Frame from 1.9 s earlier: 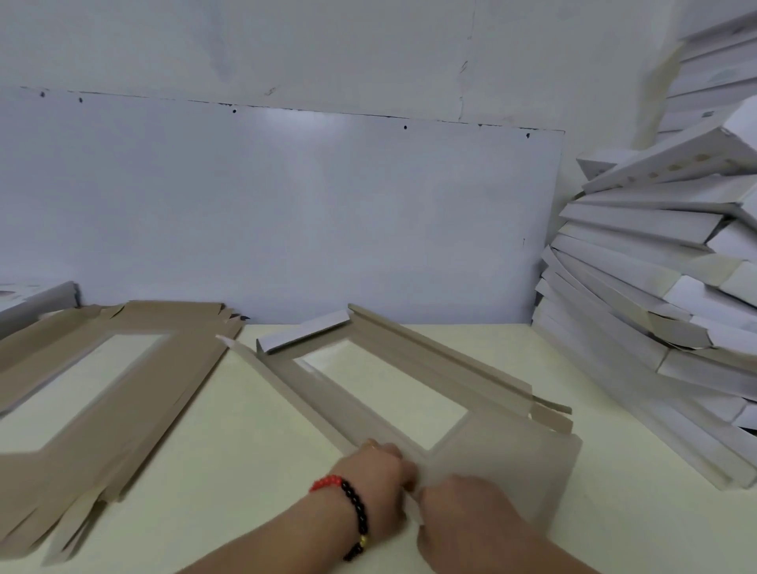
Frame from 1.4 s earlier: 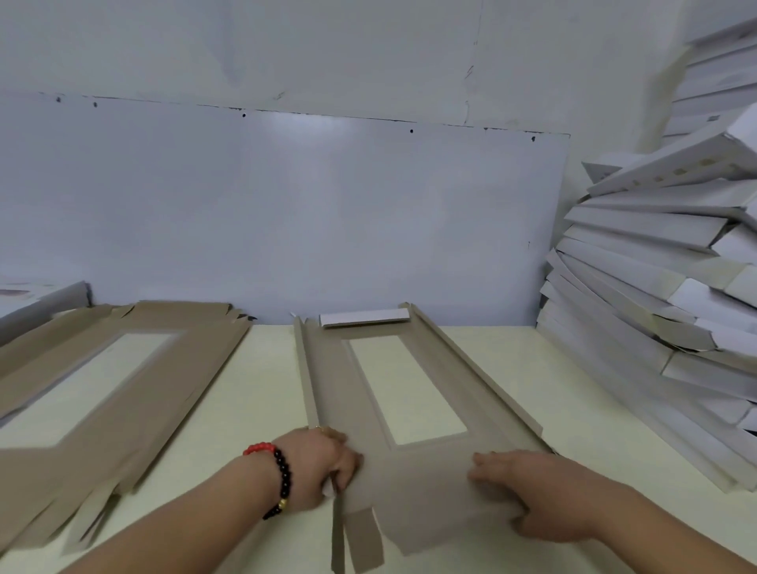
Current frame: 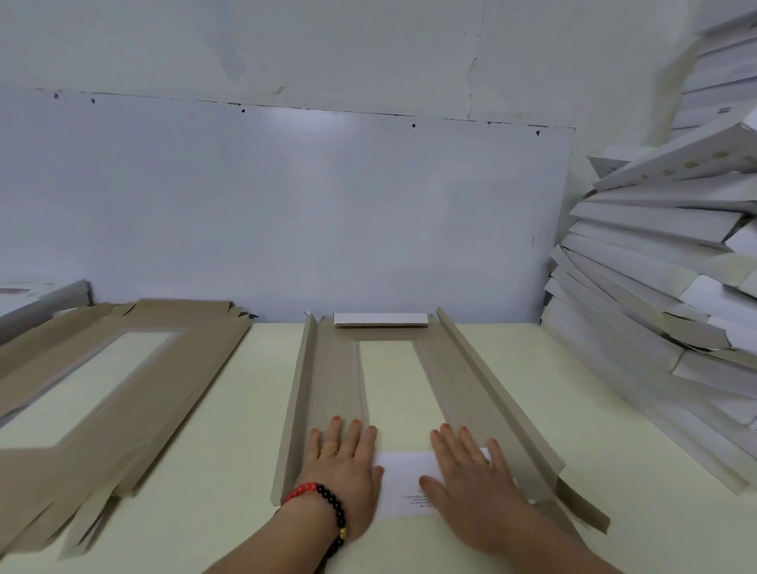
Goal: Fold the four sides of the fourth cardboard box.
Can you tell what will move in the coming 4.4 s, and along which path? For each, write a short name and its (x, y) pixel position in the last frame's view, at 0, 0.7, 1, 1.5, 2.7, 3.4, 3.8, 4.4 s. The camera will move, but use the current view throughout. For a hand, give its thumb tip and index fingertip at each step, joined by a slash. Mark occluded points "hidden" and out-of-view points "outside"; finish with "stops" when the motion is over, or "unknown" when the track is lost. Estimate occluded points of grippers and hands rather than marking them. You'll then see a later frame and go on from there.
cardboard box lid with window: (402, 402) (403, 404) (404, 404) (399, 407) (394, 393) (394, 393) (392, 391) (397, 399)
left hand: (375, 460)/(369, 419) (365, 447)/(356, 417) (386, 460)/(368, 454) (394, 506)/(375, 459) (388, 471)/(385, 428) (371, 474)/(361, 444) (384, 489)/(383, 433) (375, 458)/(375, 451)
right hand: (425, 472)/(435, 426) (492, 435)/(485, 411) (472, 453)/(474, 413) (460, 488)/(457, 411) (400, 461)/(392, 420) (471, 469)/(456, 431) (447, 519)/(448, 501) (437, 468)/(417, 456)

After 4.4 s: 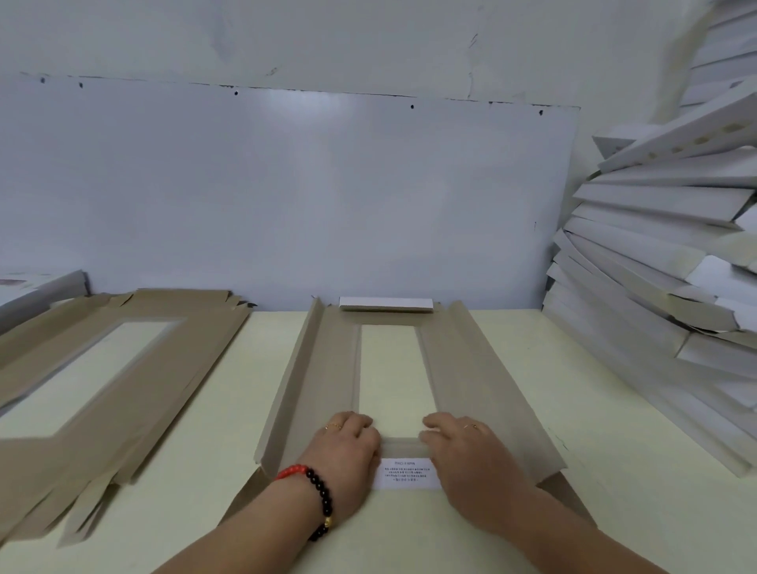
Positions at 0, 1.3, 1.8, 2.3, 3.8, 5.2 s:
left hand: (374, 444)/(375, 437) (382, 468)/(344, 474) (367, 465)/(378, 453) (371, 460)/(371, 463) (342, 438)/(317, 435) (333, 467)/(341, 450)
right hand: (437, 454)/(417, 441) (480, 445)/(492, 480) (458, 499)/(445, 449) (465, 489)/(474, 482) (485, 430)/(507, 451) (516, 492)/(471, 447)

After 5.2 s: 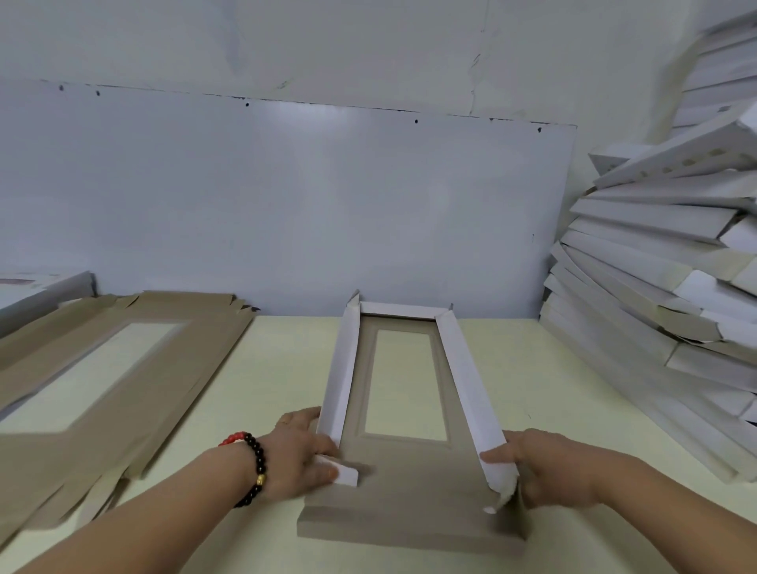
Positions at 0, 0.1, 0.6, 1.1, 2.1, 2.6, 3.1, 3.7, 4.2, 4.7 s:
left hand: (336, 466)/(344, 451) (338, 458)/(337, 453) (335, 457)/(339, 449) (335, 463)/(344, 459) (330, 458)/(341, 464) (319, 514)/(354, 440) (326, 445)/(339, 432) (324, 439)/(325, 427) (345, 458)/(349, 436) (355, 453)/(359, 437)
right hand: (512, 494)/(469, 450) (516, 498)/(471, 452) (496, 492)/(493, 498) (479, 467)/(461, 463) (516, 504)/(489, 487) (531, 543)/(492, 490) (498, 469)/(490, 436) (493, 455)/(493, 458) (479, 472)/(466, 466) (473, 528)/(476, 505)

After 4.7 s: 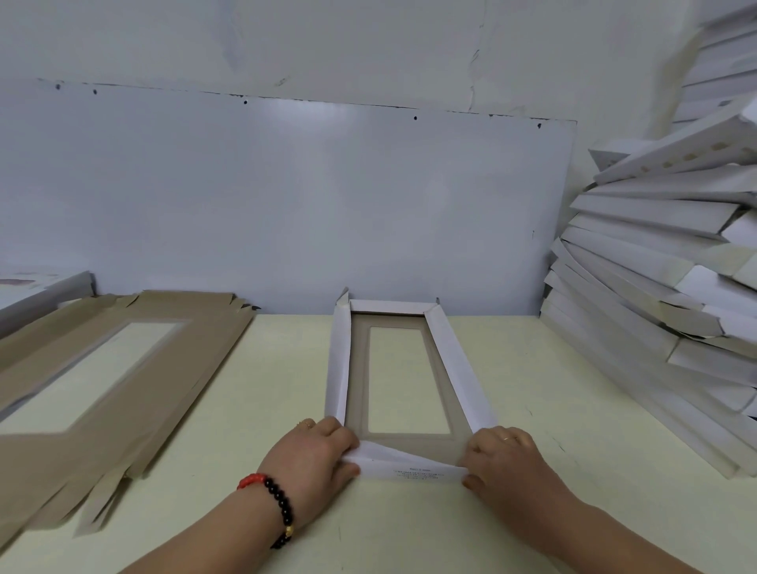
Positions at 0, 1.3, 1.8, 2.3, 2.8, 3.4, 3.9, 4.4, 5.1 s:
left hand: (356, 451)/(360, 435) (362, 448)/(363, 451) (348, 455)/(347, 454) (347, 464)/(360, 454) (326, 457)/(343, 447) (325, 442)/(342, 435) (321, 468)/(327, 467) (318, 481)/(319, 473) (326, 454)/(344, 445)
right hand: (475, 525)/(477, 502) (407, 461)/(409, 458) (408, 476)/(421, 465) (431, 523)/(446, 499) (488, 480)/(497, 471) (490, 460)/(488, 454) (492, 456)/(487, 456) (493, 457)/(490, 456) (464, 484)/(468, 476)

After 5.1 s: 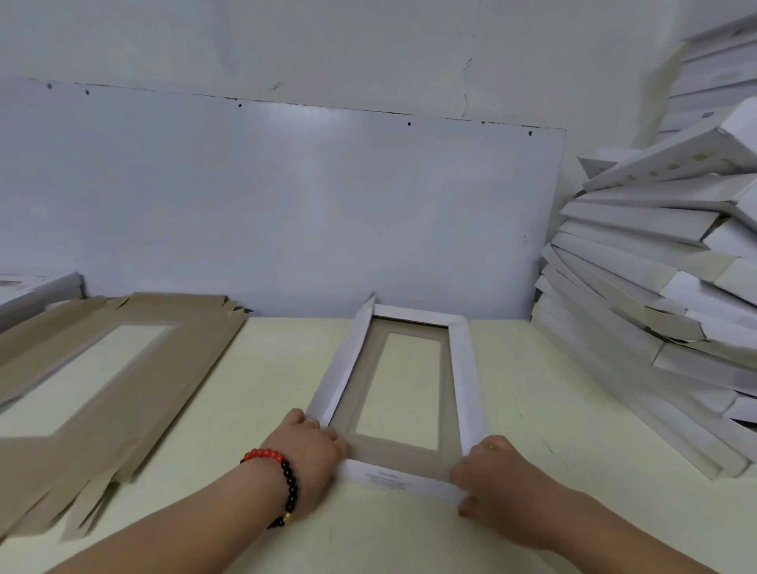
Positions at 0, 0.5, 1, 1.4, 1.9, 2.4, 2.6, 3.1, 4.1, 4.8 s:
cardboard box lid with window: (405, 389) (405, 391) (406, 391) (406, 391) (406, 392) (407, 391) (405, 392) (405, 398) (395, 392) (387, 398)
left hand: (318, 458)/(336, 449) (343, 474)/(363, 460) (341, 472)/(363, 460) (340, 475)/(362, 458) (340, 473)/(362, 459) (342, 471)/(364, 456) (355, 475)/(373, 459) (404, 508)/(408, 497) (363, 433)/(379, 417) (320, 431)/(341, 434)
right hand: (455, 486)/(459, 479) (472, 475)/(442, 472) (463, 482)/(446, 484) (470, 488)/(458, 490) (469, 486)/(450, 488) (472, 488)/(449, 496) (475, 489)/(464, 496) (450, 454)/(446, 455) (464, 455)/(468, 453) (576, 445)/(515, 436)

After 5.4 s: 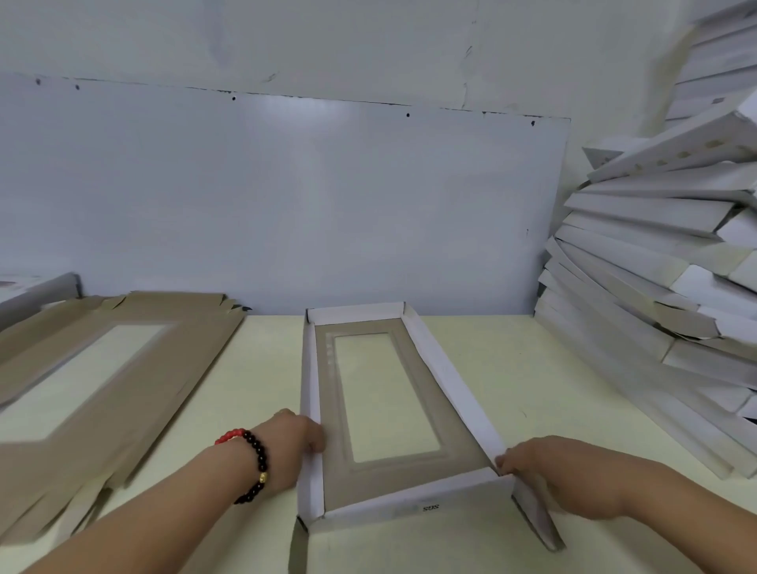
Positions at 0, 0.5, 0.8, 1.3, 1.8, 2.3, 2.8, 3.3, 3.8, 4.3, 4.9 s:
cardboard box lid with window: (383, 399) (379, 402) (379, 401) (389, 407) (402, 403) (402, 401) (403, 403) (407, 406) (409, 402) (405, 399) (404, 396)
left hand: (290, 453)/(316, 448) (364, 489)/(319, 481) (364, 494)/(323, 472) (363, 479)/(322, 462) (357, 452)/(339, 456) (334, 451)/(328, 462) (331, 459)/(339, 466) (325, 507)/(339, 500) (341, 486)/(346, 471) (338, 470)/(341, 475) (327, 481)/(351, 472)
right hand: (547, 475)/(493, 473) (449, 505)/(448, 471) (450, 490)/(451, 490) outside (473, 546)/(447, 558) (506, 475)/(495, 474) (498, 471)/(518, 491) (532, 521)/(503, 504) (488, 490)/(508, 499) (506, 476)/(498, 486) (539, 509)/(470, 475)

